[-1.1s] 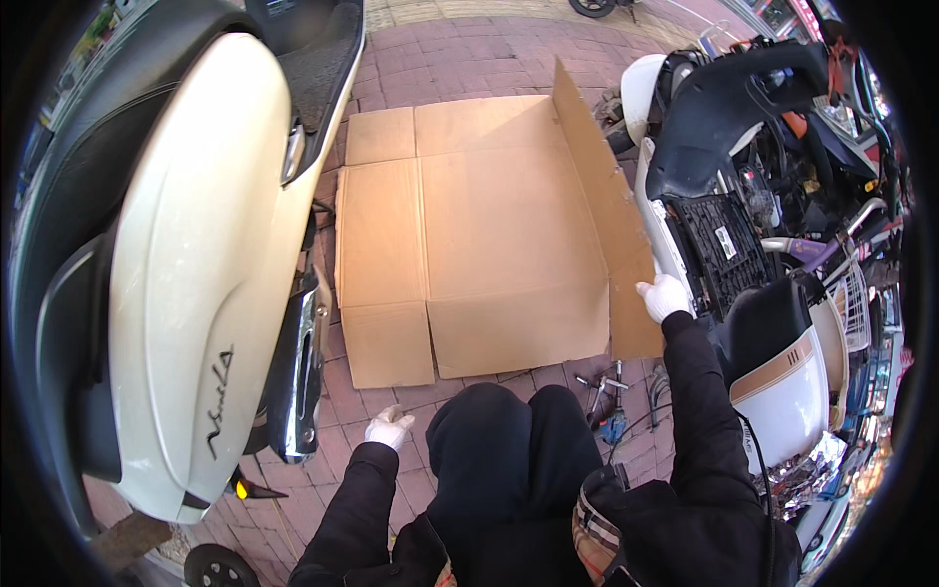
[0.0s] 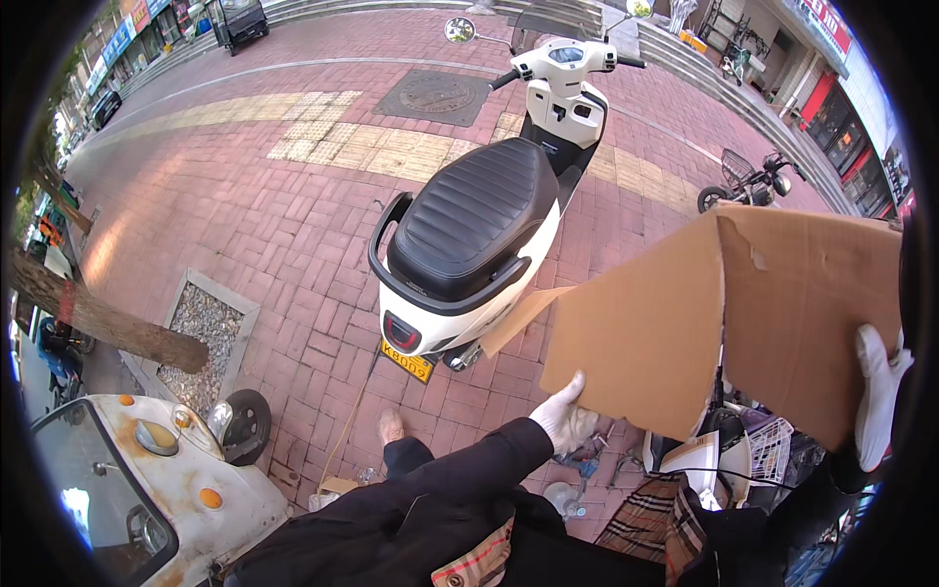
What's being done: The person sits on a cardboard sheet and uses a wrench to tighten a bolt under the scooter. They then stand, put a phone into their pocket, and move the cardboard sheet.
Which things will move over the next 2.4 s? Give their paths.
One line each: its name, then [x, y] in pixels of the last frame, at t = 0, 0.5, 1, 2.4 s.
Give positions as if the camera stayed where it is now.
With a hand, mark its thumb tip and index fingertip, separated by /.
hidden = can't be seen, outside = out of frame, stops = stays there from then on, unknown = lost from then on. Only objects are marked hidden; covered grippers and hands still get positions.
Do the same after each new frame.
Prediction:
flattened brown cardboard sheet: [701, 308] outside [197, 60] [348, 90]
left hand: [574, 372]/[596, 374] [311, 78]/[325, 58] [129, 144]/[133, 139] [287, 104]/[290, 107]

